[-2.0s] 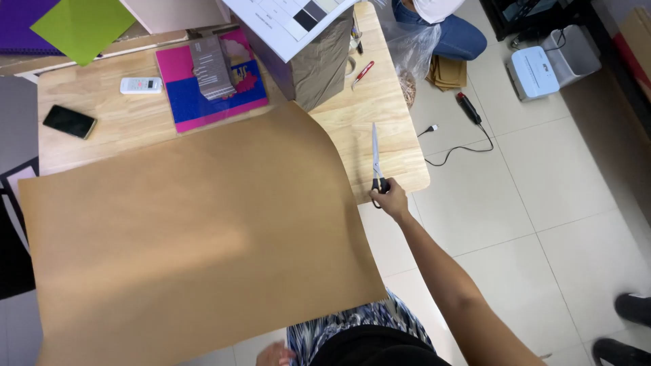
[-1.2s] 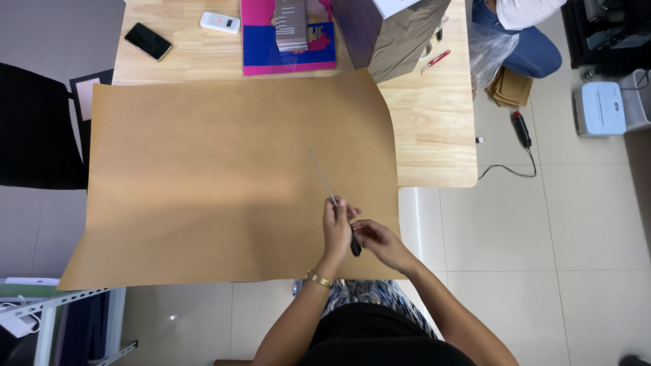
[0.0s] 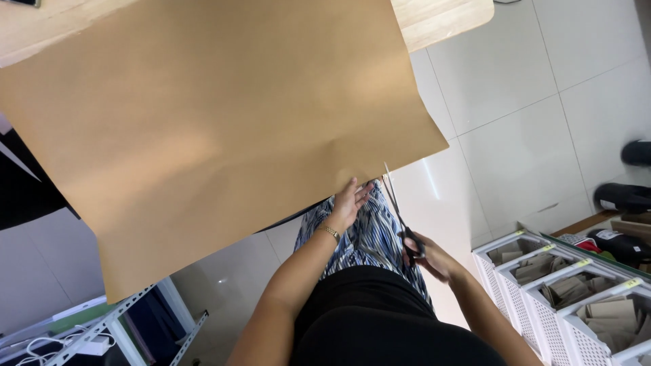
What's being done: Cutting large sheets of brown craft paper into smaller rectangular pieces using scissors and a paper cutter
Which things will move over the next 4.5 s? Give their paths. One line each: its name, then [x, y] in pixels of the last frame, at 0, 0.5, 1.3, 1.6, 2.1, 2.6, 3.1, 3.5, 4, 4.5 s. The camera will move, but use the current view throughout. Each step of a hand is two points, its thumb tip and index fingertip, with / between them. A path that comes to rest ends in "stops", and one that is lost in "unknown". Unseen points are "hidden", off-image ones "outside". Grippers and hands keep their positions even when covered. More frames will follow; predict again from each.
large brown craft paper sheet: [224, 117] [225, 123] [230, 122] [228, 122] [231, 124] [227, 128] [231, 123] [236, 122] [229, 120] [230, 118]
black-handled scissors with slim blades: [399, 216] [392, 194] [389, 200] [383, 193] [377, 175] [382, 175] [380, 168] [379, 153] [376, 147] [370, 131]
right hand: [402, 239]/[395, 241] [394, 214]/[395, 219] [389, 228]/[392, 219] [383, 218]/[386, 214] [370, 197]/[378, 202] [378, 200]/[386, 200] [372, 193]/[382, 193] [370, 168]/[380, 173] [369, 161]/[375, 166] [358, 154]/[371, 153]

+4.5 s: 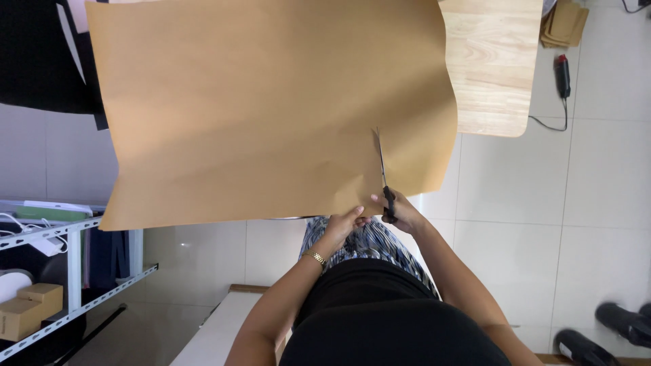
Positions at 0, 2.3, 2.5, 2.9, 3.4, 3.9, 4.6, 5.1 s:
large brown craft paper sheet: [275, 112] [158, 99] [96, 59] outside outside outside [215, 131] [288, 181]
black-handled scissors with slim blades: [384, 179] hidden [255, 73] outside outside outside [249, 83] [317, 137]
left hand: [364, 207]/[363, 207] [35, 187]/[2, 166] outside outside outside outside [247, 193]/[247, 187] [343, 162]/[348, 156]

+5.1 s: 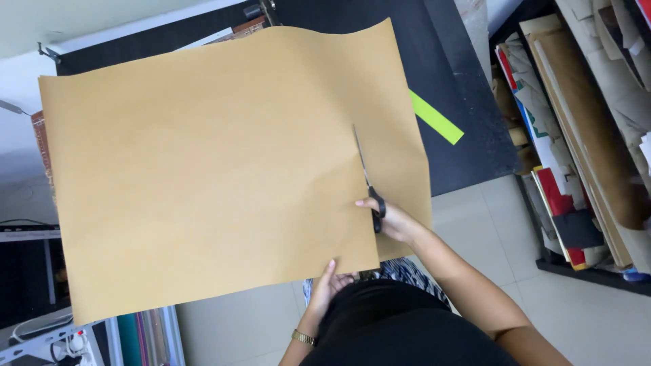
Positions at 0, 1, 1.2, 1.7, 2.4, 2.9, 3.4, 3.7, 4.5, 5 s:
large brown craft paper sheet: [234, 168] [224, 214] [219, 214] [215, 210] [203, 215] [208, 212] [210, 211] [207, 217] [198, 229] [206, 216]
black-handled scissors with slim blades: [368, 183] [386, 248] [439, 176] [417, 121] stops
black-handled scissors with broad blades: [375, 138] [375, 138] [375, 138] [375, 138] [419, 142] [415, 194] [416, 185] [374, 232] [318, 227] [324, 218]
left hand: [334, 260]/[349, 261] [320, 267]/[321, 263] [299, 266]/[302, 260] [300, 266]/[304, 262] [303, 264]/[305, 260] [314, 261]/[319, 262] [321, 261]/[321, 261] [330, 273]/[329, 270] [324, 294]/[328, 283] [332, 286]/[329, 275]
right hand: [356, 204]/[347, 193] [397, 281]/[386, 270] [429, 209]/[437, 184] [389, 138]/[388, 123] [443, 144]/[440, 143] [437, 195]/[437, 188] [422, 196]/[430, 189] [379, 236]/[374, 236] [328, 226]/[322, 224] [326, 219]/[319, 220]

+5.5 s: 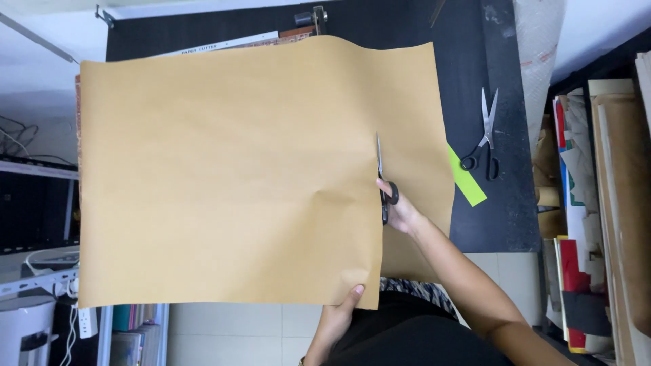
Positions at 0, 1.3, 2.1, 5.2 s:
large brown craft paper sheet: [264, 175] [273, 176] [270, 178] [246, 177]
black-handled scissors with broad blades: [381, 179] [380, 136] [378, 106] [391, 51]
left hand: [359, 287]/[353, 270] [367, 285]/[358, 270] [379, 286]/[367, 270] [361, 277]/[368, 268]
right hand: [375, 181]/[361, 184] [365, 142]/[356, 146] [368, 107]/[358, 120] [372, 57]/[384, 65]

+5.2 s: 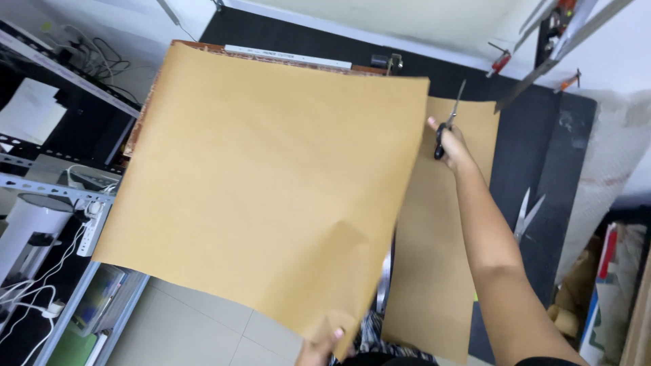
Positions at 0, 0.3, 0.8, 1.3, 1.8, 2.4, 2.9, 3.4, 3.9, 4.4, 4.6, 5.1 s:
large brown craft paper sheet: [270, 183] [253, 175] [251, 179] [257, 184] [246, 203] [245, 200] [253, 207] [260, 202] [255, 202] [253, 205] [255, 207] [256, 198]
black-handled scissors with broad blades: [450, 122] [485, 198] [509, 207] [438, 338] outside [310, 354] [312, 341] [313, 340] [319, 350] [319, 331] [318, 321] [316, 321]
left hand: [332, 323]/[343, 317] [324, 294]/[336, 292] [300, 295]/[313, 283] [293, 290]/[299, 284] [300, 302]/[301, 314] [302, 308]/[303, 322] [306, 319]/[305, 333] [309, 313]/[309, 328] [303, 315]/[307, 328] [302, 321]/[310, 325] stops
right hand: [430, 121]/[438, 132] [467, 208]/[486, 202] [492, 224]/[509, 217] [426, 365]/[426, 347] outside [292, 365]/outside [297, 347]/[301, 349] [304, 343]/[304, 350] [317, 351]/outside [316, 334]/[312, 348] [315, 322]/[310, 342] [297, 319]/[307, 322]

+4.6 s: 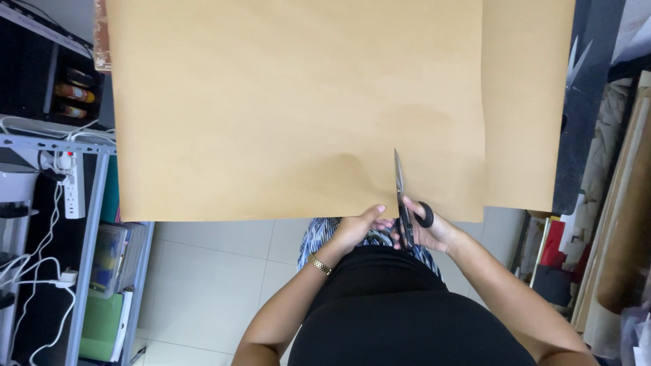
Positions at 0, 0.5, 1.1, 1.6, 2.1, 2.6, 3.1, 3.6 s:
large brown craft paper sheet: [297, 97] [296, 85] [305, 73] [298, 72] [290, 85] [288, 98] [303, 94] [307, 91]
black-handled scissors with broad blades: [402, 196] [399, 196] [402, 161] [404, 144] [400, 119] [400, 98] [401, 78] [399, 49]
left hand: [383, 206]/[386, 211] [383, 204]/[386, 209] [388, 205]/[393, 221] [393, 206]/[399, 223] [393, 210]/[399, 226] [394, 212]/[401, 228] [397, 215]/[403, 232] [399, 214]/[405, 233]
right hand: [403, 196]/[394, 218] [381, 199]/[385, 202] [387, 156]/[380, 167] [385, 142]/[383, 142] [382, 116]/[378, 120] [381, 97]/[379, 102] [380, 83]/[374, 86] [377, 53]/[372, 51]

